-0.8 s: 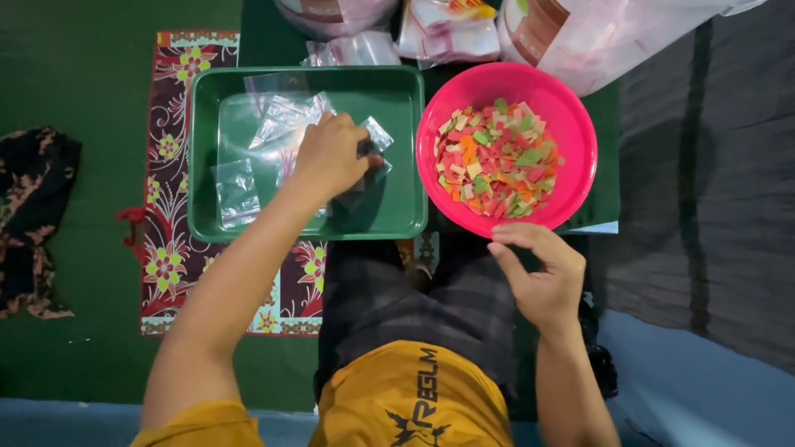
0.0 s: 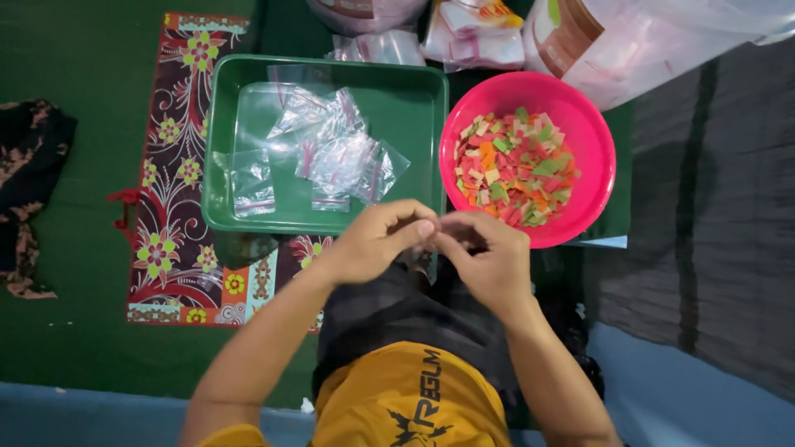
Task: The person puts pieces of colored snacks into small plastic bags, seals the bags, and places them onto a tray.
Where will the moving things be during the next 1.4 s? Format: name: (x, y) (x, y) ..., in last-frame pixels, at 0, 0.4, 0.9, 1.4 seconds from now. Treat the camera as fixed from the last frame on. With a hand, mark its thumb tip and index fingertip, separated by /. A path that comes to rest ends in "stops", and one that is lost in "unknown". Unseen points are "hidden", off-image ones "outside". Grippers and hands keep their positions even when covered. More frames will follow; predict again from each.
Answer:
small clear zip bag: (432, 236) (448, 251) (441, 257) (439, 257)
left hand: (431, 230)/(439, 227) (422, 252)/(428, 244) (441, 283)/(443, 279) (433, 282)/(435, 276)
right hand: (428, 235)/(440, 218) (469, 243)/(485, 231) (436, 288)/(447, 283) (453, 278)/(452, 280)

